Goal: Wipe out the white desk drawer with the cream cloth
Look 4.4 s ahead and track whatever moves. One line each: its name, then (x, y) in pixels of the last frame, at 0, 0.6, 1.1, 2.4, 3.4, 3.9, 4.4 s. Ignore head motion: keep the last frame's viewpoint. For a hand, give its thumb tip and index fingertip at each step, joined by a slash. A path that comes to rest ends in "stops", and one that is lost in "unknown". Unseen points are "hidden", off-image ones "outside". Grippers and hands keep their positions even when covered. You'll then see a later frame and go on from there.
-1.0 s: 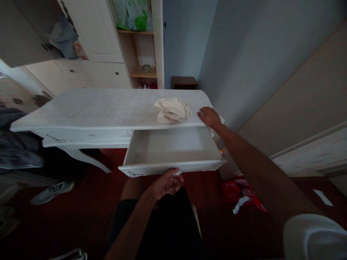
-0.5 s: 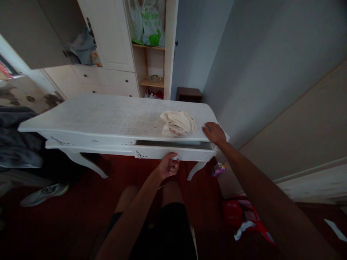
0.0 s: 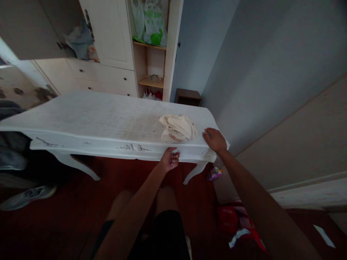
white desk drawer: (173, 152) (181, 154) stops
cream cloth: (178, 128) (178, 128) (180, 129) (190, 160) (163, 162) (141, 154) hidden
left hand: (176, 149)/(177, 152) (176, 138)/(177, 141) (190, 129)/(177, 106) (203, 163)/(211, 161) (167, 167)/(176, 165) (136, 158)/(133, 146) unknown

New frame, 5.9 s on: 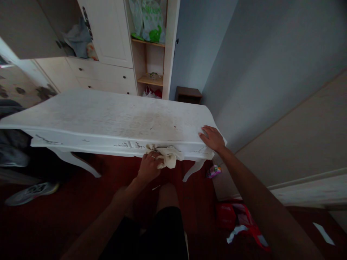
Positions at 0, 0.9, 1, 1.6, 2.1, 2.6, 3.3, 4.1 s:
cream cloth: (165, 155) (175, 159) (186, 164) (196, 155) (196, 169) (172, 121) stops
left hand: (158, 167)/(163, 163) (181, 168)/(180, 161) (189, 170)/(189, 162) (206, 167)/(204, 154) (192, 173)/(200, 165) (170, 102)/(178, 91) (180, 122)/(179, 113) (136, 116)/(137, 117)
right hand: (199, 133)/(200, 128) (200, 133)/(200, 129) (200, 133)/(200, 129) (199, 133)/(201, 128) (204, 128)/(203, 128) (211, 125)/(210, 127) stops

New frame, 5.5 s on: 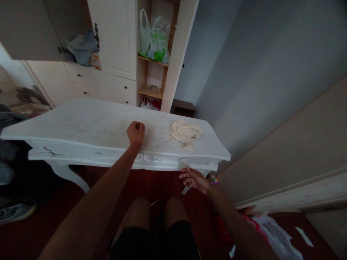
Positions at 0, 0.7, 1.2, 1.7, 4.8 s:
white desk drawer: (182, 160) (181, 161) (184, 172) (184, 187) (190, 191)
right hand: (187, 165)/(183, 170) (185, 157)/(181, 164) (191, 177)/(182, 186) (195, 210)/(182, 218) unknown

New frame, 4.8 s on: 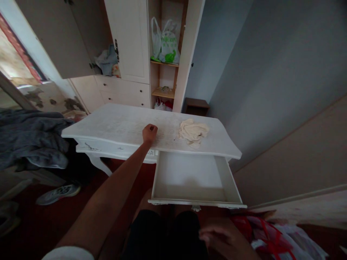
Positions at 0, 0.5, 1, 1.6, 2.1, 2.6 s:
cream cloth: (193, 131) (193, 131) (189, 131) (206, 176) (201, 174) (191, 178)

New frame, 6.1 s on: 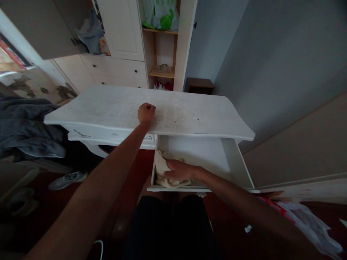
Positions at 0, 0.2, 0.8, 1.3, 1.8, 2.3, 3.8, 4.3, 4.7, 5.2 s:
cream cloth: (169, 171) (169, 173) (218, 177) (182, 161) (175, 167) (174, 170) (212, 170) (208, 154) (190, 157) (167, 160)
right hand: (165, 176)/(158, 168) (171, 180)/(160, 175) (212, 181)/(202, 181) (176, 165)/(172, 147) (173, 174)/(172, 156) (170, 179)/(167, 185) (229, 172)/(222, 170) (221, 149)/(215, 142) unknown

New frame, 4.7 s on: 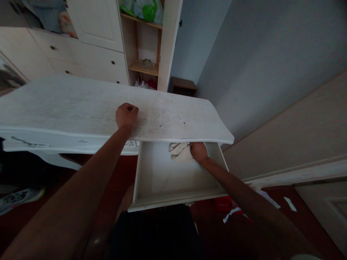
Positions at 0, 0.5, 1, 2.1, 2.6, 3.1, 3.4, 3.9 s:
cream cloth: (176, 162) (151, 168) (167, 176) (169, 176) (169, 176) (163, 174) (145, 161) (137, 197)

